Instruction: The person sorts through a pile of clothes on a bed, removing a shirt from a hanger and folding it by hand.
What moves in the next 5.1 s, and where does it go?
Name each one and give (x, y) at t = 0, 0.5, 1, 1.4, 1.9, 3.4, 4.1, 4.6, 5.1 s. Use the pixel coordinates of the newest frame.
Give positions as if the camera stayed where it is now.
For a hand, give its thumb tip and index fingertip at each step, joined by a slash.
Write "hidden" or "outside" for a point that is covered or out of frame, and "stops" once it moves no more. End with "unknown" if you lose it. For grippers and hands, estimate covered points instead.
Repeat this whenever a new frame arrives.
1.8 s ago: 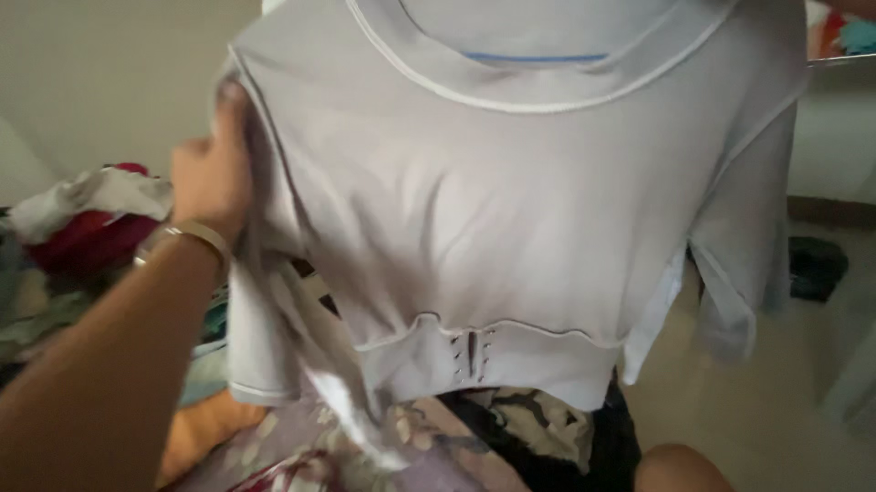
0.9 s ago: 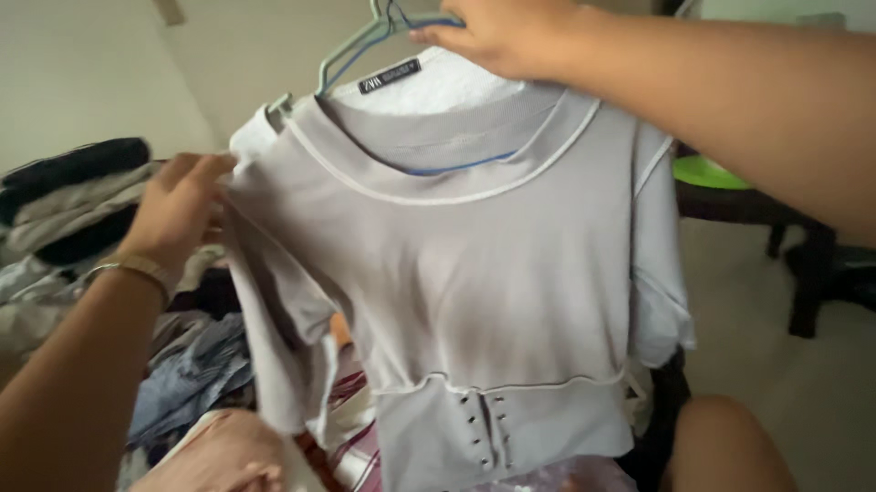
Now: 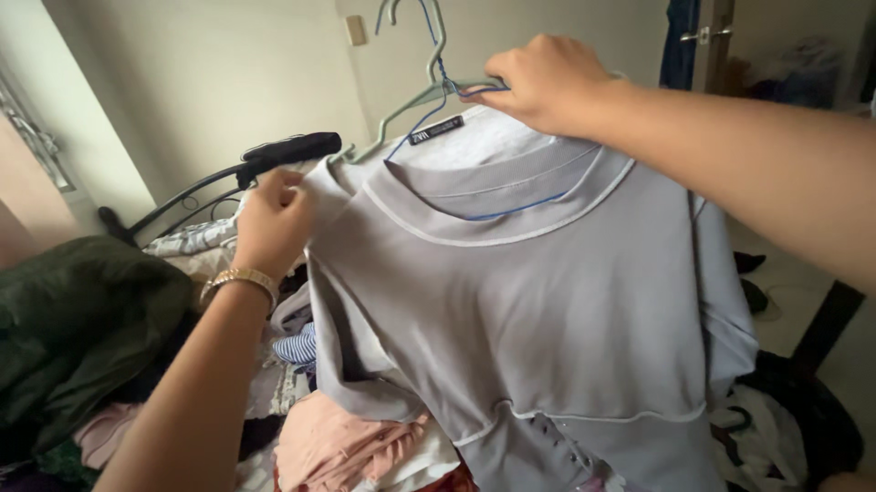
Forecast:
gray corset-style top: (527, 314) (532, 321) (504, 302) (450, 296) (444, 276) (535, 264) (486, 274) (497, 293) (491, 294)
blue wire hanger: (449, 93) (445, 99) (445, 48) (413, 47) outside outside (416, 40) (430, 82) (461, 114)
off-white long-sleeve shirt: (472, 144) (472, 141) (463, 107) (432, 101) (469, 72) (410, 22) (377, 71) (401, 109) (437, 135)
pale green plastic hanger: (431, 92) (427, 100) (420, 48) (386, 47) (390, 52) (397, 7) (436, 7) (449, 53) (481, 92)
left hand: (307, 192)/(302, 176) (381, 179)/(345, 163) (358, 125)/(324, 135) (325, 123)/(291, 131) (288, 74)/(257, 119) (424, 255)/(402, 250) (378, 247)/(404, 243) (409, 270)/(440, 270) (388, 270)/(425, 264)
right hand: (468, 101)/(504, 86) (463, 108)/(499, 95) (471, 73)/(500, 46) (499, 85)/(484, 33) (476, 17)/(489, 32) outside (483, 46)/(514, 61) (492, 87)/(519, 99) (512, 118)/(537, 130)

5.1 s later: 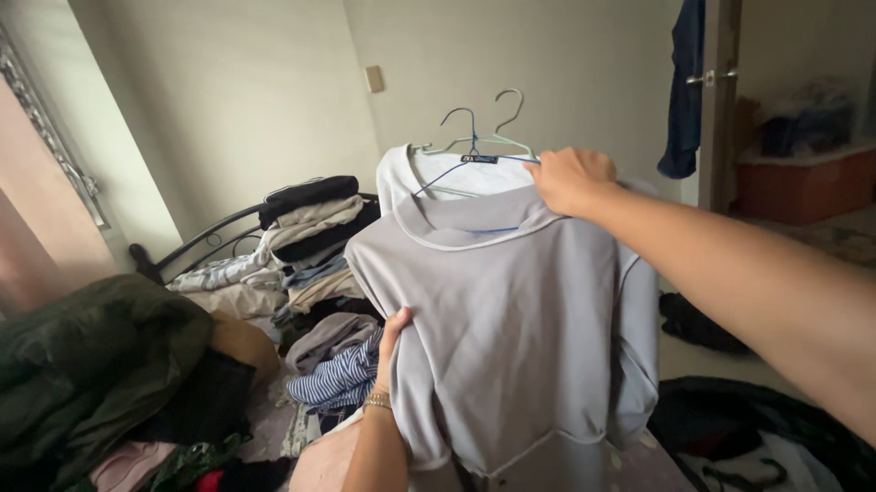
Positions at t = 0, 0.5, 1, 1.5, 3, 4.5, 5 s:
gray corset-style top: (506, 335) (513, 351) (467, 374) (442, 447) outside outside outside
blue wire hanger: (474, 160) (482, 189) (471, 212) (454, 287) (476, 376) (466, 394) (491, 366)
off-white long-sleeve shirt: (452, 180) (458, 203) (439, 231) (422, 318) (445, 406) (424, 409) (424, 409)
pale green plastic hanger: (493, 139) (500, 170) (484, 201) (468, 278) (487, 385) (477, 387) (477, 387)
left hand: (404, 311)/(440, 304) (428, 328)/(454, 329) (358, 318)/(382, 324) (345, 386)/(347, 399) (356, 444)/(354, 435) (384, 445)/(400, 404) (383, 436)/(385, 379)
right hand: (523, 163)/(547, 174) (531, 193)/(554, 204) (514, 229)/(538, 241) (488, 306)/(511, 312) (501, 399)/(504, 392) (460, 390)/(463, 400) (481, 360)/(483, 372)

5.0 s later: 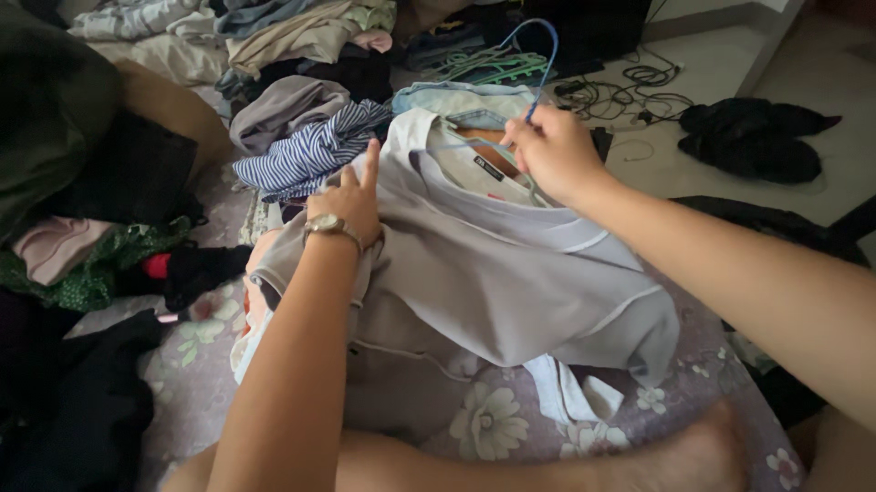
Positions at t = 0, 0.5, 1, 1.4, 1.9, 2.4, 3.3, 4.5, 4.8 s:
gray corset-style top: (472, 280) (486, 283) (488, 278) (479, 270) (474, 302) stops
blue wire hanger: (523, 134) (503, 142) (536, 126) (558, 70) (520, 86) (491, 55) (517, 69) (537, 36) (547, 12)
bunch of green plastic hangers: (490, 66) (490, 66) (490, 66) (490, 66) (490, 66) (490, 66) (490, 66) (468, 91) (477, 89)
left hand: (369, 210)/(372, 143) (396, 183)/(390, 173) (349, 170)/(352, 166) (350, 174)/(350, 170) (365, 110)/(384, 141) (433, 110)/(462, 130) (485, 107)/(467, 126) (453, 116)/(432, 117) (459, 116)/(439, 104)
right hand: (511, 124)/(509, 143) (492, 134)/(494, 151) (524, 114)/(524, 139) (568, 49)/(557, 75) (618, 6)/(593, 14) (587, 3)/(558, 10) outside (518, 86)/(513, 86) (524, 54)/(518, 55)

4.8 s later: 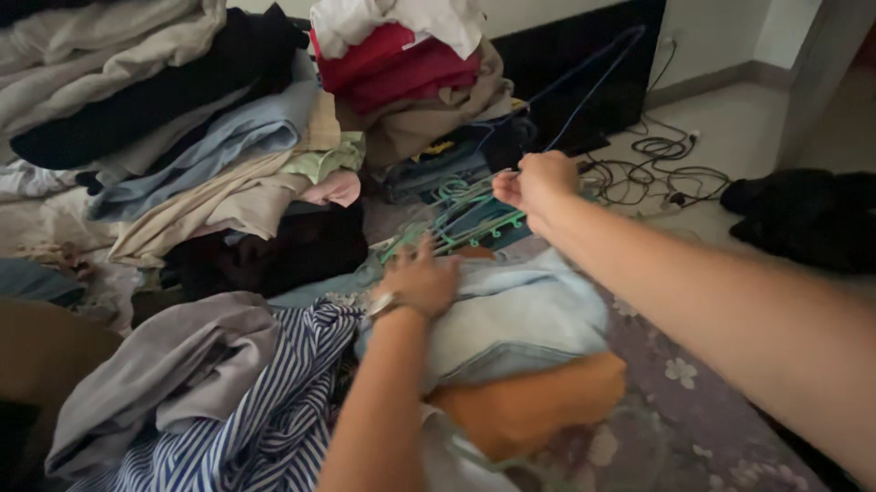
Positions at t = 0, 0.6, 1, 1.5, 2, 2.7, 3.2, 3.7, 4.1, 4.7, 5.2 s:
blue wire hanger: (554, 116) (525, 199) (522, 196) (522, 196) (522, 196) hidden hidden hidden hidden hidden hidden
bunch of green plastic hangers: (472, 219) (472, 213) (470, 214) (476, 210) (484, 200) (506, 239) stops
left hand: (453, 258)/(423, 238) (465, 252)/(449, 257) (466, 254)/(446, 251) (467, 252)/(450, 261) (461, 240)/(426, 241) (400, 291)/(354, 273) (415, 346)/(364, 326) (400, 422)/(363, 390) (396, 437)/(354, 419) (349, 415)/(320, 379) (305, 459)/(283, 414)
right hand: (526, 163)/(519, 165) (531, 208)/(517, 218) (513, 215)/(503, 218) (494, 221)/(491, 226) (461, 224)/(475, 213) (510, 242)/(523, 178) (533, 290)/(539, 203) (519, 381)/(508, 272) outside/(528, 400) outside/(528, 453) outside/(605, 477)

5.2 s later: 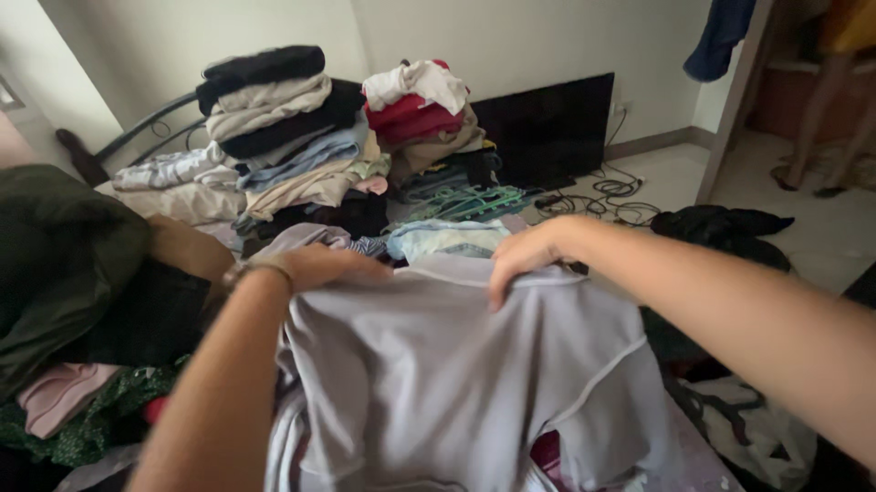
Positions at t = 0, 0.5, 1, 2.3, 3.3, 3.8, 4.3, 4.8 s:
gray corset-style top: (472, 369) (449, 286) (462, 242) (462, 252) (490, 295) (483, 294) (503, 325) (514, 303)
left hand: (376, 265)/(360, 268) (327, 163)/(341, 184) (302, 111)/(324, 123) (427, 134)/(437, 161) (483, 267)/(477, 247) (457, 226)/(455, 226) (495, 209)/(466, 235) (533, 203)/(504, 202)
right hand: (493, 302)/(497, 295) (526, 202)/(522, 212) (543, 107)/(491, 132) (475, 231)/(461, 243) (518, 211)/(517, 206) (502, 226)/(493, 229) (495, 248)/(485, 249) (490, 221)/(488, 234)

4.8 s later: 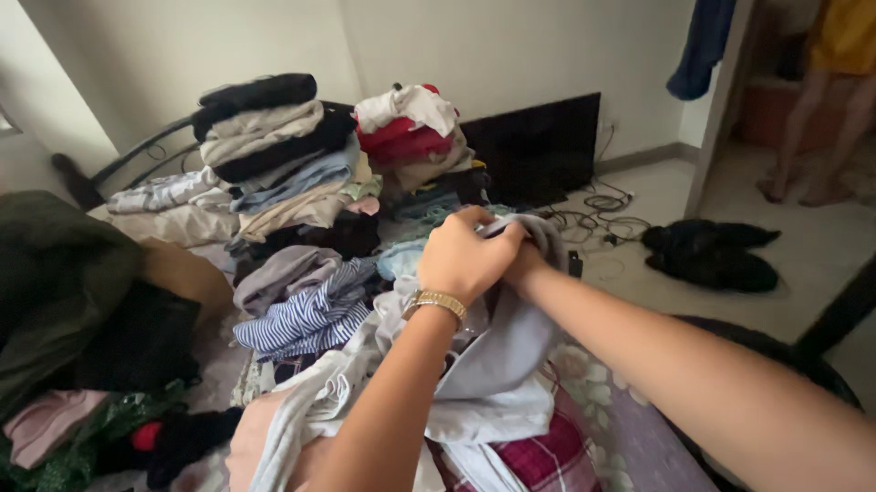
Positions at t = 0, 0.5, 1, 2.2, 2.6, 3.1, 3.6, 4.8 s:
gray corset-style top: (500, 328) (501, 302) (499, 340) (498, 356) (508, 368) (500, 375) (487, 367) (515, 382)
left hand: (516, 229)/(490, 227) (502, 269)/(496, 287) (439, 260)/(428, 247) (486, 290)/(461, 285) (466, 308)/(453, 306) (468, 347)/(450, 322) (448, 355)/(439, 335) (488, 351)/(478, 326)
right hand: (477, 245)/(476, 257) (470, 212)/(470, 216) (475, 283)/(471, 286) (512, 308)/(500, 295) (496, 331)/(500, 310) (500, 325)/(523, 325) (502, 348)/(512, 348) (538, 376)/(539, 362)

